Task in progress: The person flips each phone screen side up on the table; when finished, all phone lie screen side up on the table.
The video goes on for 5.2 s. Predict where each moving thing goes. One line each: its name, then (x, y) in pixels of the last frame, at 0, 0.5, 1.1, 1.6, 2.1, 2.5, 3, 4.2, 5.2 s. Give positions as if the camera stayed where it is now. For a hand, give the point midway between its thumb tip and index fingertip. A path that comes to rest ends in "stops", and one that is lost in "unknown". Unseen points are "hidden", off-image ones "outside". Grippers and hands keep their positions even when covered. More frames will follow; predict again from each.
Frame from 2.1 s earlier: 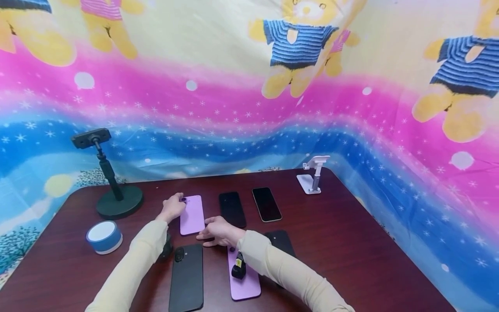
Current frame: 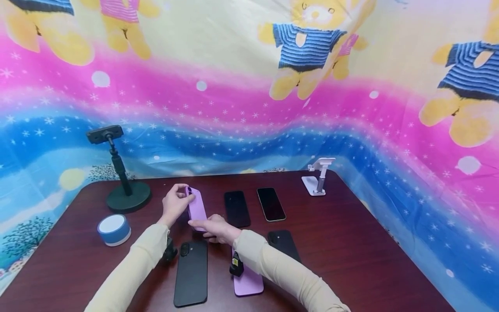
purple phone: (197, 209) (197, 210) (199, 208) (199, 208) (201, 207) (207, 208) (206, 211) (197, 213) (196, 212)
left hand: (187, 190) (188, 187) (189, 185) (188, 183) (193, 184) (195, 192) (192, 202) (181, 209) (185, 208)
right hand: (192, 225) (192, 230) (195, 227) (196, 225) (199, 207) (203, 198) (209, 199) (204, 210) (203, 210)

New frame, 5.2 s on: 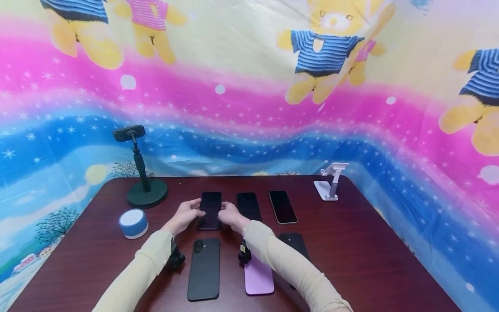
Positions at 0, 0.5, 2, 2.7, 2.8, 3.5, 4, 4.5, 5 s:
left hand: (199, 206) (200, 208) (198, 206) (208, 197) (214, 198) (266, 209) (279, 226) (280, 234) (280, 234)
right hand: (216, 209) (217, 208) (217, 208) (225, 204) (229, 205) (269, 232) (299, 253) (312, 263) (315, 271)

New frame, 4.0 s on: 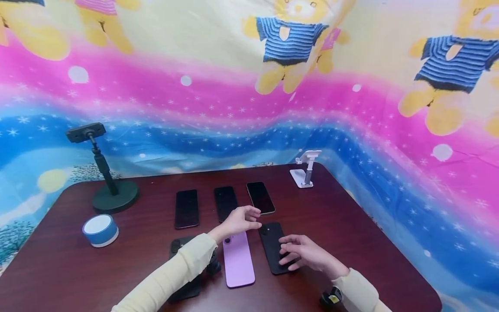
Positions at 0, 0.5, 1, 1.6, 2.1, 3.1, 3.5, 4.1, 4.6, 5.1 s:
black phone: (274, 248) (274, 248) (274, 248) (274, 248) (274, 248) (280, 247) (280, 248) (280, 245) (281, 240) (284, 240)
left hand: (257, 218) (258, 226) (258, 226) (259, 226) (258, 222) (257, 220) (262, 224) (264, 223) (269, 219) (275, 220)
right hand: (277, 242) (289, 251) (292, 258) (293, 259) (293, 259) (292, 261) (291, 261) (280, 256) stops

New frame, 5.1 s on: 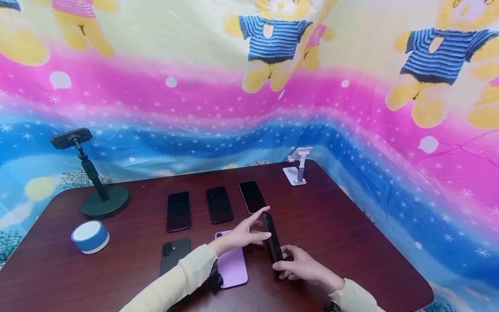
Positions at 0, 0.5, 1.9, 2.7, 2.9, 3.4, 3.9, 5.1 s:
left hand: (266, 219) (268, 221) (259, 226) (259, 230) (260, 231) (260, 234) (262, 236) (262, 238)
right hand: (272, 259) (270, 257) (279, 232) (278, 237) stops

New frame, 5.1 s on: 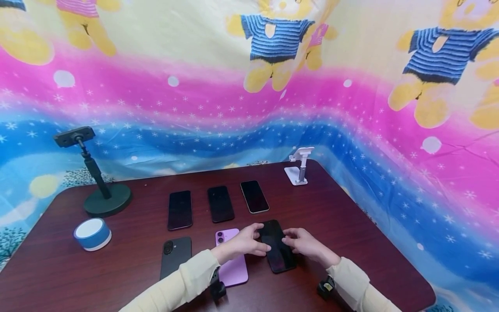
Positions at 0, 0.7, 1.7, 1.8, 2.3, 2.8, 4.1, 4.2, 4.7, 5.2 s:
left hand: (263, 237) (264, 237) (258, 236) (255, 234) (242, 232) (219, 229) (218, 229) (219, 231) (219, 234) (222, 227)
right hand: (278, 237) (277, 236) (278, 236) (280, 235) (259, 260) (244, 272) (242, 269) (242, 269) (242, 268) (238, 267)

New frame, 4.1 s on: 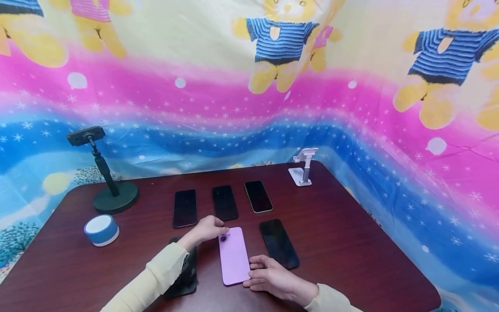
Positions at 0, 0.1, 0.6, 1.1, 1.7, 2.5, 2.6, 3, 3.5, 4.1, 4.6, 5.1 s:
purple phone: (234, 256) (234, 255) (232, 255) (234, 253) (235, 252) (234, 253) (235, 253) (235, 253) (237, 253) (239, 251) stops
left hand: (222, 228) (223, 229) (223, 232) (227, 226) (228, 225) (228, 224) (228, 225) (228, 225) (231, 224) (232, 227) (232, 225) (225, 226)
right hand: (246, 267) (245, 267) (245, 265) (242, 265) (232, 272) (231, 270) (232, 270) (232, 267) (233, 251) (233, 243) (235, 240) (243, 236)

